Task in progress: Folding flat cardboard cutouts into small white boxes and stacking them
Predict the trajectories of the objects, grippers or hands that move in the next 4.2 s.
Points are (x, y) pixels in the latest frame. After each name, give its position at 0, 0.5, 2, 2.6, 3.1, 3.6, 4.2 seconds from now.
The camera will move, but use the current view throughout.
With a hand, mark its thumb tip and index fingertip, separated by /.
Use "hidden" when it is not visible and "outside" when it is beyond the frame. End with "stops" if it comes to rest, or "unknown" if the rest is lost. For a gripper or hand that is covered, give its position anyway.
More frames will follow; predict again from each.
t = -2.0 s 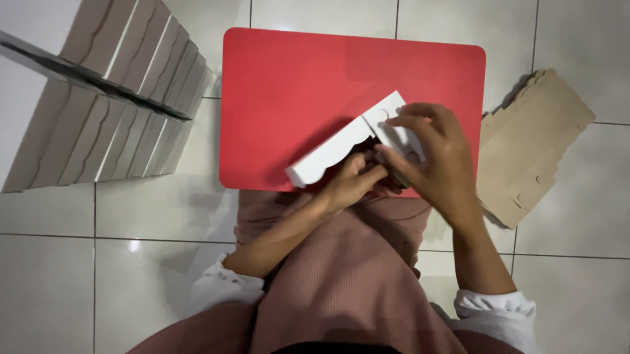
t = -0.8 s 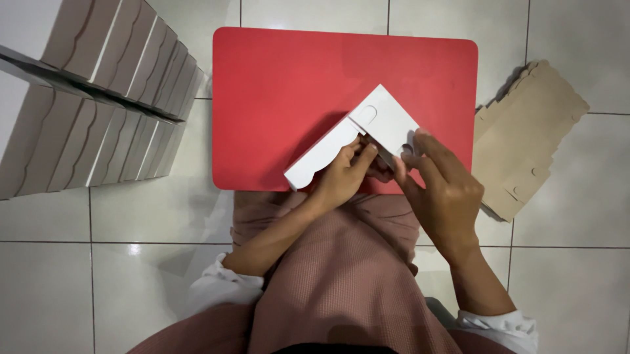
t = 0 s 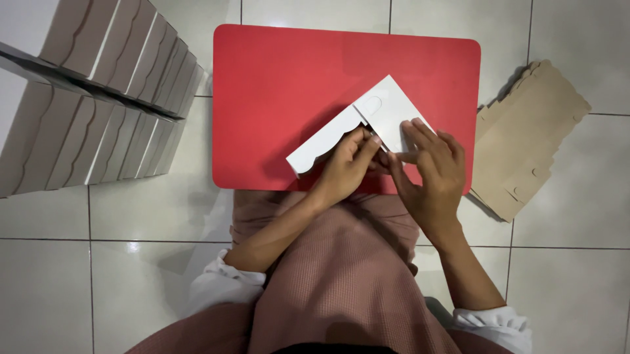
white folded cardboard box: (369, 123) (383, 127) (358, 131) (345, 136) (277, 119) outside outside
left hand: (382, 139)/(387, 148) (343, 235)/(361, 215) (340, 136)/(339, 98) (359, 177)/(369, 125) (262, 162)/(219, 128) outside outside
right hand: (391, 146)/(401, 158) (423, 132)/(437, 118) (364, 190)/(360, 157) (376, 141)/(387, 117) (327, 110)/(323, 97) outside outside

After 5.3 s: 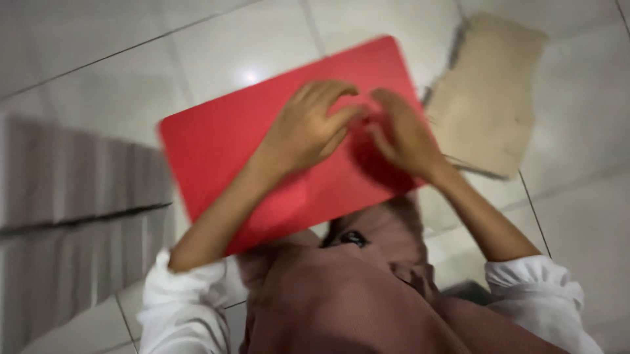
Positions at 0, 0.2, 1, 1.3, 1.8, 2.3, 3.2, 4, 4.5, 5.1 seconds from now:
brown and white box cutout with a small hole: (487, 96) (487, 96) (487, 96) (490, 120) (484, 124) (511, 106) (537, 103) (582, 106) (622, 108) (299, 279)
pile of flat brown cardboard cutouts: (484, 98) (484, 98) (484, 98) (484, 98) (484, 98) (484, 98) (489, 155) (463, 137) (513, 162) (513, 162)
left hand: (348, 118)/(359, 105) (414, 111)/(423, 110) (392, 145)/(397, 140) (392, 145)/(393, 139) (376, 144)/(376, 146) (413, 129)/(414, 129) (435, 143)/(425, 142) (400, 141)/(396, 139) (412, 134)/(403, 112) (275, 234)/(248, 211)
right hand: (373, 128)/(376, 95) (447, 134)/(452, 109) (420, 184)/(427, 160) (419, 182)/(426, 162) (430, 179)/(433, 166) (477, 166)/(470, 159) (556, 147)/(553, 147) unknown

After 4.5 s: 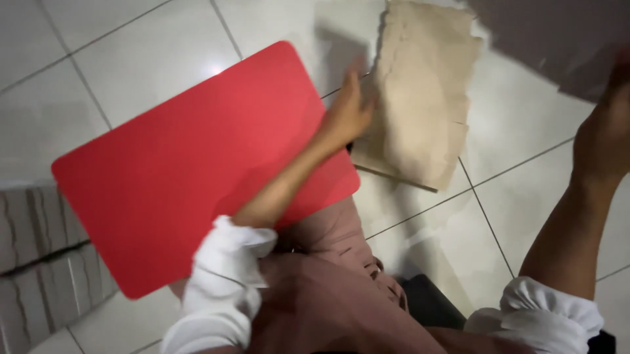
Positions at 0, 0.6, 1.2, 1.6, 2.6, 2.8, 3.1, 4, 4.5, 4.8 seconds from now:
brown and white box cutout with a small hole: (556, 41) (256, 169) (249, 165) (244, 162) (239, 177) (242, 173) (240, 175) (235, 167) (237, 174) (241, 174)
left hand: (368, 99)/(356, 75) (225, 218)/(189, 198) (294, 220)/(279, 198) (278, 247)/(262, 206) (241, 191)/(222, 163) (251, 189)/(225, 161) (236, 189)/(219, 160) (119, 94)/(91, 86) (255, 176)/(252, 152) (235, 188)/(213, 162)
right hand: (604, 61)/(590, 64) (344, 219)/(328, 206) (286, 227)/(271, 207) (320, 232)/(307, 191) (297, 176)/(290, 148) (296, 174)/(292, 143) (301, 172)/(298, 139) (234, 352)/(219, 353) (267, 197)/(260, 165) (299, 166)/(304, 128)

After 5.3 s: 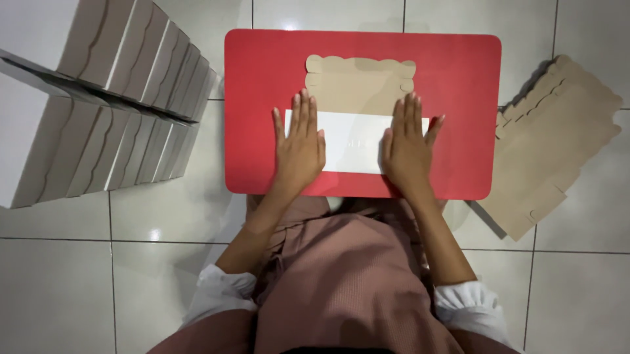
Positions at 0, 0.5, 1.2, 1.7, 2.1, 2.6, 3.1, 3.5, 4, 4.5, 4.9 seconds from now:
brown and white box cutout with a small hole: (358, 117) (360, 126) (363, 132) (361, 136) (406, 104) (398, 117) (379, 115) (380, 119) (381, 112) stops
left hand: (321, 132)/(313, 100) (346, 127)/(338, 92) (347, 118)/(347, 86) (351, 158)/(350, 119) (350, 130)/(361, 121) (335, 198)/(368, 154) (323, 201)/(335, 174) (328, 193)/(336, 188) (327, 167)/(321, 160) (351, 173)/(375, 165) (359, 169)/(379, 147)
right hand: (388, 129)/(399, 100) (374, 97)/(384, 81) (385, 115)/(388, 90) (409, 158)/(431, 118) (389, 183)/(395, 175) (387, 199)/(397, 144) (400, 184)/(398, 150) (399, 175)/(395, 165) (398, 149)/(403, 141) (382, 139)/(389, 108) (401, 134)/(396, 101)

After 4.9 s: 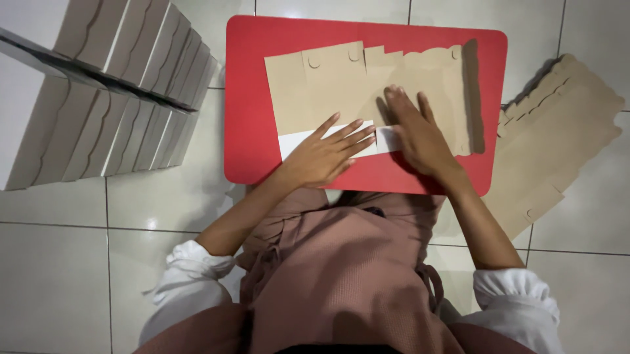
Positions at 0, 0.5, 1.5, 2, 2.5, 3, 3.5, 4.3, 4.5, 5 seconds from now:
brown and white box cutout with a small hole: (375, 100) (370, 106) (378, 104) (372, 102) (378, 110) (379, 112) (396, 102) (390, 98) (385, 97) (379, 91)
left hand: (353, 163)/(374, 141) (340, 99)/(314, 36) (327, 110)/(339, 93) (326, 124)/(327, 85) (295, 154)/(291, 132) (295, 177)/(294, 172) (342, 160)/(350, 155) (344, 165)/(354, 154) (345, 161)/(354, 146) (357, 155)/(359, 153)
right hand: (396, 127)/(391, 94) (374, 85)/(375, 41) (376, 108)/(371, 78) (375, 105)/(372, 73) (356, 162)/(355, 138) (367, 170)/(362, 167) (363, 171)/(358, 163) (405, 137)/(399, 136) (387, 149)/(383, 143) (377, 172)/(364, 134)

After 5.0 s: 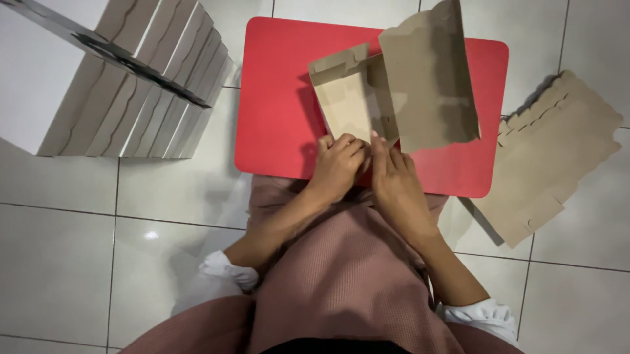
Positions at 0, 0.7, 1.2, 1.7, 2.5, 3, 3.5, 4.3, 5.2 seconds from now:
brown and white box cutout with a small hole: (394, 88) (359, 86) (355, 105) (359, 129) (347, 128) (352, 123) (347, 129) (356, 136) (342, 114)
left hand: (367, 153)/(369, 150) (382, 150)/(375, 141) (368, 157)/(367, 147) (370, 149)/(366, 137) (385, 147)/(369, 127) (377, 147)/(364, 128) (372, 152)/(363, 132) (397, 194)/(376, 153) (358, 131)/(354, 121)
right hand: (387, 171)/(376, 131) (398, 137)/(407, 105) (383, 129)/(416, 100) (377, 136)/(412, 105) (401, 141)/(404, 140) (390, 140)/(396, 142) (391, 139)/(395, 140) (383, 131)/(406, 106) (374, 139)/(384, 124)

